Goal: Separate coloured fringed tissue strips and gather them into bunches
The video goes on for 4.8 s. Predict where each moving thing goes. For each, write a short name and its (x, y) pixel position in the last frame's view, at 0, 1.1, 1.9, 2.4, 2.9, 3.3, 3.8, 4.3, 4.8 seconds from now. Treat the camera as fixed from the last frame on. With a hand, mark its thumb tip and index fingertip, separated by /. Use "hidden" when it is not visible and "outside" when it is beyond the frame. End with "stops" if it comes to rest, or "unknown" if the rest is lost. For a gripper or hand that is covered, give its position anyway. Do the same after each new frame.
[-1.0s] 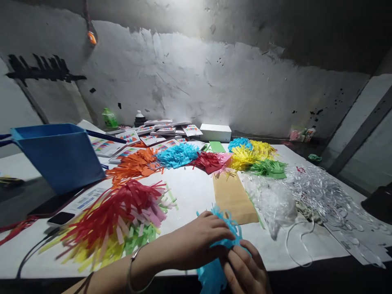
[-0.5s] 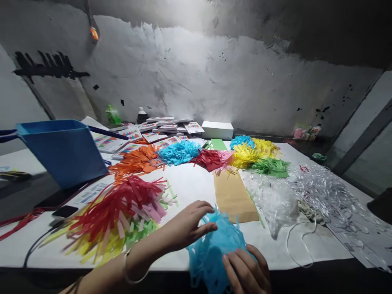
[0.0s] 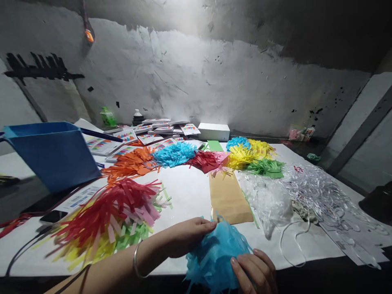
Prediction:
blue fringed tissue tassel: (218, 255) (223, 231) (210, 242) (205, 241) (206, 241) (206, 238) (206, 234) (208, 234) (209, 240)
left hand: (218, 224)/(214, 243) (188, 211)/(188, 211) (186, 251)/(197, 247) (184, 254)/(195, 248) (195, 256)/(201, 255) (192, 237)/(195, 242) (195, 221)/(194, 226) (205, 236)/(206, 235) (194, 239)/(197, 243)
right hand: (239, 263)/(230, 263) (237, 248)/(223, 230) (275, 263)/(266, 240) (215, 249)/(207, 248) (214, 253)/(206, 248) (217, 236)/(211, 234) (214, 230)/(211, 226) (211, 236)/(206, 234) (222, 238)/(217, 244)

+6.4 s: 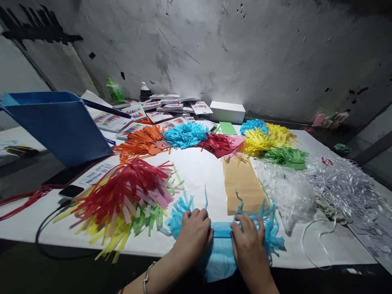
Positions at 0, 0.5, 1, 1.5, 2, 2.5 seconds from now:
blue fringed tissue tassel: (222, 234) (220, 233) (222, 238) (223, 235) (234, 223) hidden
left hand: (209, 226)/(209, 228) (217, 229)/(216, 235) (214, 237)/(213, 239) (220, 234)/(215, 237) (216, 232)/(223, 235) (205, 196)/(204, 198)
right hand: (234, 230)/(229, 232) (223, 233)/(220, 237) (235, 235)/(231, 240) (232, 237)/(226, 240) (254, 218)/(249, 216) unknown

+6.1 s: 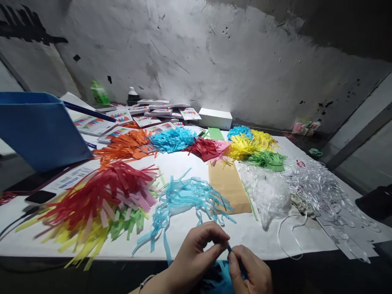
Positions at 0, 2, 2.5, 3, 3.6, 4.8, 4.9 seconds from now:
blue fringed tissue tassel: (223, 276) (175, 253) (120, 195) stops
light blue fringed tissue strip: (185, 198) (185, 198) (178, 200) (191, 225) (186, 227) (186, 237) (187, 237)
left hand: (226, 244)/(229, 244) (158, 238)/(164, 244) (156, 194)/(161, 192) (164, 226)/(174, 215) (180, 241)/(187, 245) (155, 251)/(173, 231) (164, 244)/(178, 220)

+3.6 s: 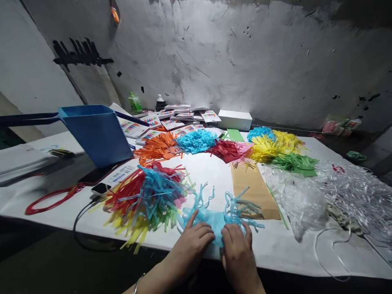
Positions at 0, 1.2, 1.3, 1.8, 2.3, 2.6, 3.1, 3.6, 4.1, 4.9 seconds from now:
light blue fringed tissue strip: (216, 225) (217, 234) (217, 235) (221, 235) (222, 234) (223, 230) (224, 230) (225, 227) (219, 225) (222, 224)
left hand: (211, 238)/(218, 242) (190, 243)/(206, 227) (198, 238)/(209, 218) (213, 215)/(218, 205) (213, 243)/(222, 242) (210, 236)/(215, 237) (210, 233)/(215, 233) (211, 236)/(215, 237) (207, 223)/(211, 226) (208, 215)/(211, 218)
right hand: (229, 242)/(220, 233) (239, 255)/(226, 238) (239, 257)/(225, 240) (239, 257)/(225, 243) (235, 250)/(225, 237) (234, 249)/(227, 241) (230, 242)/(232, 230) (238, 242)/(240, 225) (232, 227)/(228, 230) (235, 224)/(228, 217)

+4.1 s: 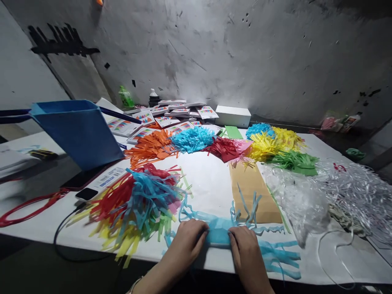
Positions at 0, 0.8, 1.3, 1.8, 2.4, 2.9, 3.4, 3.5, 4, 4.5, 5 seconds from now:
light blue fringed tissue strip: (218, 232) (221, 230) (220, 235) (221, 238) (221, 240) (225, 242) (217, 241) (216, 239) (221, 242) stops
left hand: (205, 230)/(210, 233) (206, 220)/(209, 223) (211, 235)/(216, 239) (203, 246)/(215, 239) (196, 248)/(216, 228) (208, 239)/(217, 226) (189, 230)/(201, 213) (177, 223)/(191, 210) (211, 240)/(217, 246) (206, 235)/(214, 234) (206, 233)/(212, 236)
right hand: (232, 234)/(227, 237) (235, 231)/(227, 224) (227, 242)/(220, 239) (235, 244)/(228, 246) (234, 238)/(230, 244) (236, 251)/(235, 237) (238, 251)/(227, 238) (238, 248)/(228, 237) (236, 251)/(226, 244) (234, 240)/(230, 246) (230, 244)/(225, 243)

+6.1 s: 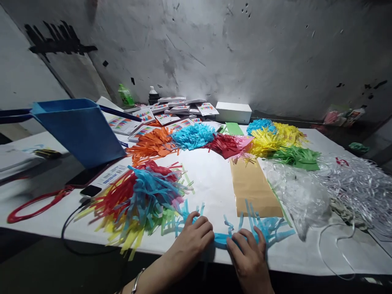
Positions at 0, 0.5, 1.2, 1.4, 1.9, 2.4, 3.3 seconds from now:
left hand: (212, 235)/(211, 240) (207, 229)/(209, 232) (215, 235)/(216, 238) (211, 234)/(214, 241) (212, 237)/(211, 242) (211, 232)/(210, 236) (220, 244)/(220, 250)
right hand: (232, 245)/(226, 242) (238, 234)/(234, 234) (224, 237)/(221, 244) (228, 241)/(225, 249) (235, 241)/(232, 247) (237, 237)/(232, 243) (232, 249)/(226, 251)

